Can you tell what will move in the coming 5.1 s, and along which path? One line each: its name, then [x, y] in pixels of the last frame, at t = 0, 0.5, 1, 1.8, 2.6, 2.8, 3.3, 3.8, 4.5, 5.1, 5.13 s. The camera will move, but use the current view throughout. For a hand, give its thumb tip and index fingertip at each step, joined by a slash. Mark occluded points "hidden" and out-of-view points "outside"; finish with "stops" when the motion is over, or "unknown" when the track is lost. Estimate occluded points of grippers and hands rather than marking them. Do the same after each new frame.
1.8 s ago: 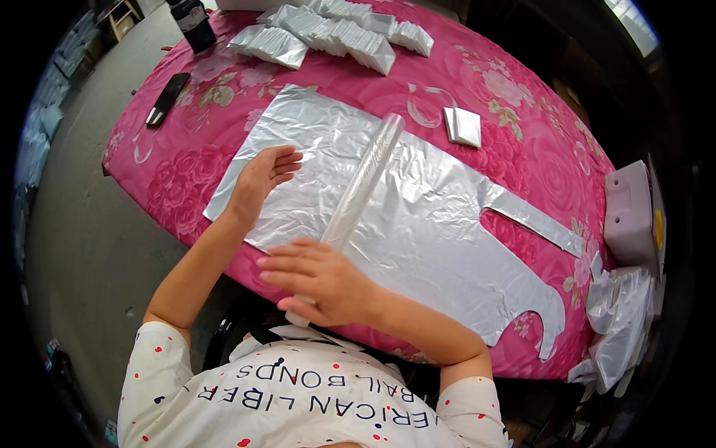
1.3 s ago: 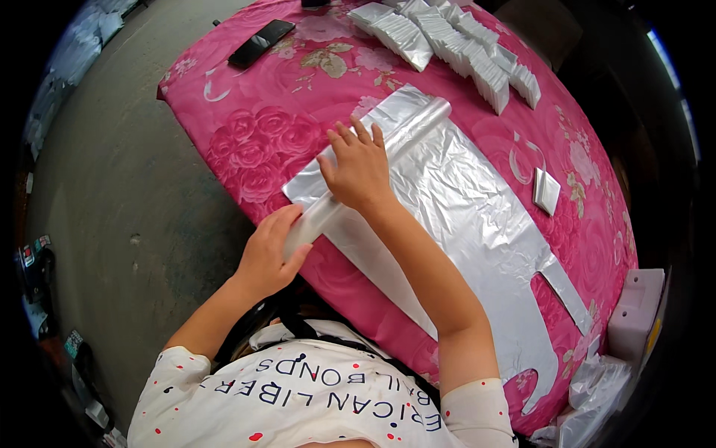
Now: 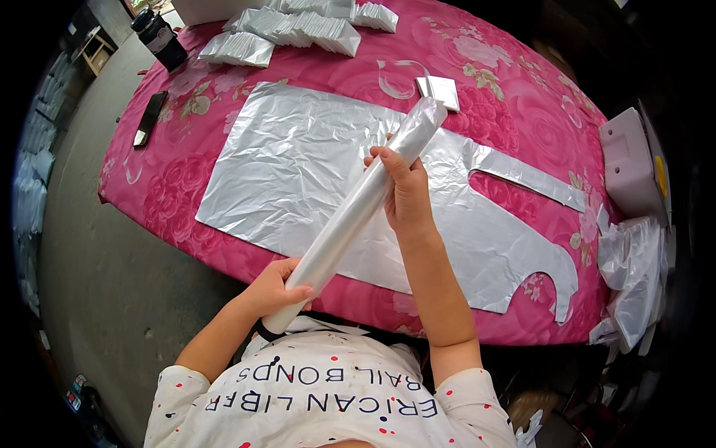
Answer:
cream plastic tube: [354, 216] [330, 255] [327, 264] [373, 289] [391, 230] [389, 234] [464, 205] [416, 159] [419, 155] stops
thin white plastic apron: [367, 199] [344, 235] [343, 245] [402, 206] [402, 191] [398, 196] [390, 215] [393, 226] [385, 278] [401, 215] [401, 210]
left hand: [314, 295]/[320, 279] [292, 317]/[298, 304] [273, 318]/[307, 309] [285, 295]/[309, 266] [364, 321]/[382, 268] [369, 326]/[385, 271] [368, 315]/[392, 264] [362, 328]/[394, 288] [362, 294]/[386, 284] [383, 222]/[381, 199] [384, 222]/[380, 195]
right hand: [383, 148]/[388, 137] [412, 163]/[406, 163] [402, 182]/[407, 187] [464, 150]/[465, 156] [448, 142]/[450, 142] [397, 252]/[396, 222] [469, 226]/[475, 196] [425, 172]/[419, 146] [401, 268]/[387, 246] [412, 228]/[410, 232] [411, 226]/[410, 232]

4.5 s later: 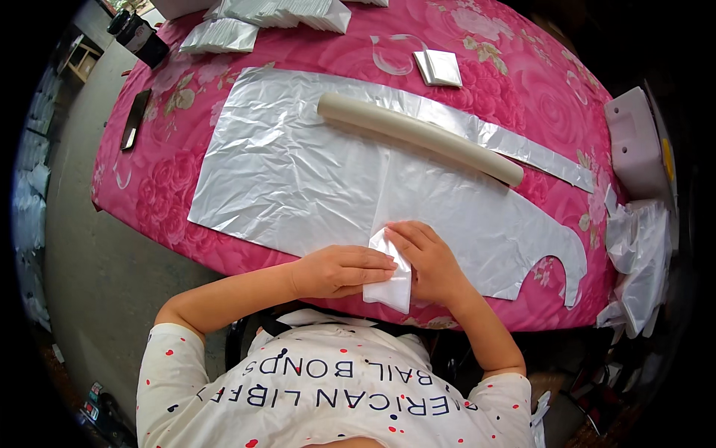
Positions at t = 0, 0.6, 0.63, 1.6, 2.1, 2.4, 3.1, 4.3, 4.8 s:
thin white plastic apron: [389, 269] [404, 201] [404, 195] [404, 206] [394, 239] [400, 205] [404, 203] hidden [434, 65]
left hand: [366, 287]/[391, 276] [385, 209]/[381, 184] [386, 209]/[380, 179] [379, 222]/[398, 193] [365, 247]/[390, 228] [372, 216]/[377, 180] [411, 224]/[397, 167] [292, 320]/[295, 313] [303, 303]/[309, 278]
right hand: [406, 257]/[391, 235] [416, 214]/[415, 218] [415, 211]/[414, 218] [421, 211]/[412, 183] [411, 238]/[399, 224] [412, 211]/[410, 213] [408, 195]/[411, 208] [279, 315]/[271, 297] [448, 66]/[443, 67]

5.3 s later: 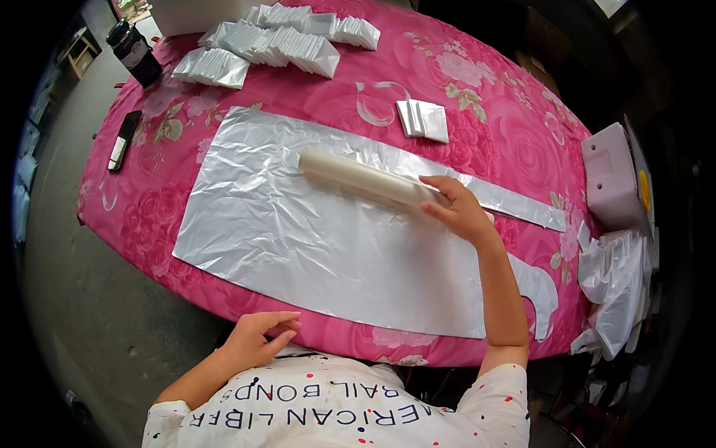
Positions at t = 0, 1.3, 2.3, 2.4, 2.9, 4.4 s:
cream plastic tube: [395, 189] [422, 271] stops
thin white plastic apron: [330, 224] [379, 234] [324, 219] [329, 222] [336, 227] [306, 221]
left hand: [290, 335]/[297, 314] [421, 309]/[433, 269] [234, 205]/[241, 192] [250, 208]/[261, 194] [391, 290]/[405, 254] [395, 272]/[407, 241]
right hand: [425, 202]/[427, 175] [540, 305]/[543, 304] [379, 358]/[398, 356] [380, 358]/[397, 356] [396, 332]/[407, 342] [311, 243]/[317, 202]

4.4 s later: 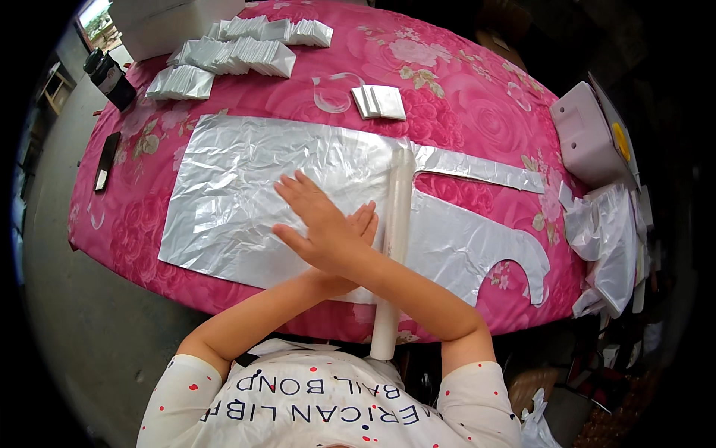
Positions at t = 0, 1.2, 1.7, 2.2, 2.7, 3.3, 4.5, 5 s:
cream plastic tube: [395, 249] [240, 219] [190, 204] [219, 178] [283, 222] [275, 291] [339, 245] [341, 257]
thin white plastic apron: [274, 202] [232, 196] [192, 174] [217, 151] [291, 198] [286, 269] [355, 214] [346, 220]
left hand: [372, 249]/[379, 218] [176, 243]/[188, 234] [201, 286]/[166, 260] [197, 297]/[247, 277] [272, 310]/[272, 287] [254, 348]/[271, 336] [328, 323]/[343, 279] [346, 340]/[353, 290]
right hand: [284, 226]/[286, 187] [244, 255]/[232, 222] [179, 205]/[182, 165] [184, 191]/[198, 162] [276, 181]/[291, 165] [336, 196]/[340, 202] [382, 152]/[384, 157] [358, 268]/[347, 239]

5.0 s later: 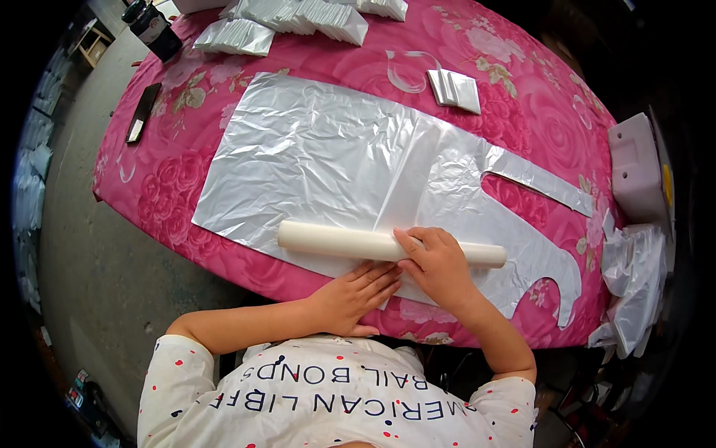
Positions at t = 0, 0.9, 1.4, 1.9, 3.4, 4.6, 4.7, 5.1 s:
cream plastic tube: [392, 246] [422, 166] [428, 158] stops
thin white plastic apron: [401, 207] [393, 230] [384, 261] [383, 277] [403, 209] [406, 209] [411, 212] [406, 222]
left hand: [381, 332]/[397, 281] [358, 327]/[392, 296] [357, 307]/[381, 300] [366, 264]/[386, 237] [377, 228]/[395, 201] [395, 214]/[393, 169] [406, 231]/[410, 182] [414, 249]/[408, 189]
right hand: [407, 261]/[403, 229] [433, 180]/[430, 153] [411, 266]/[388, 243] [407, 253]/[399, 238] [420, 217]/[407, 196] [416, 213]/[418, 225] [416, 213]/[418, 224] [420, 233]/[433, 220]

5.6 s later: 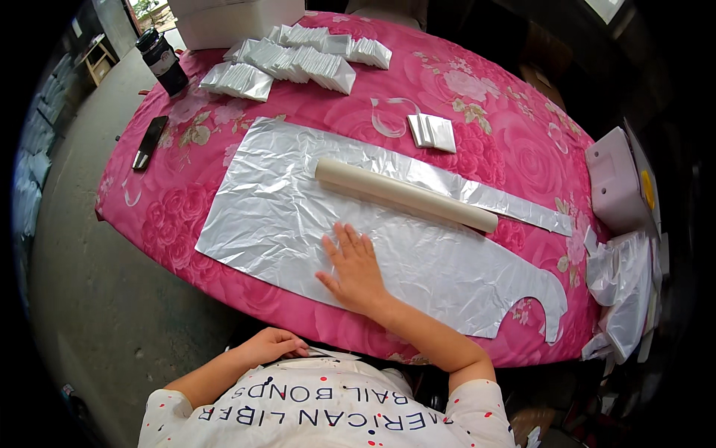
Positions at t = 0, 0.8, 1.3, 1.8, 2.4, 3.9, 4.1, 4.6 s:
cream plastic tube: [407, 196] [407, 196] [407, 196] [405, 265] [424, 280] [430, 280] [428, 279] [433, 282]
thin white plastic apron: [354, 263] [437, 129] [450, 133] stops
thin white plastic apron: [336, 215] [336, 215] [336, 215] [336, 215] [369, 228] [326, 219] [327, 217] [338, 222]
left hand: [299, 338]/[308, 344] [294, 332]/[300, 319] [296, 324]/[301, 311] [400, 302]/[410, 260] [429, 318]/[438, 285] [250, 217]/[251, 217] [244, 202]/[252, 192] [409, 291]/[420, 256]
right hand: [318, 274]/[326, 239] [447, 135]/[446, 134] [435, 172]/[444, 162] [427, 300]/[439, 276] [546, 308]/[551, 303] [394, 356]/[419, 353] [391, 354]/[410, 354] [399, 356]/[414, 357]

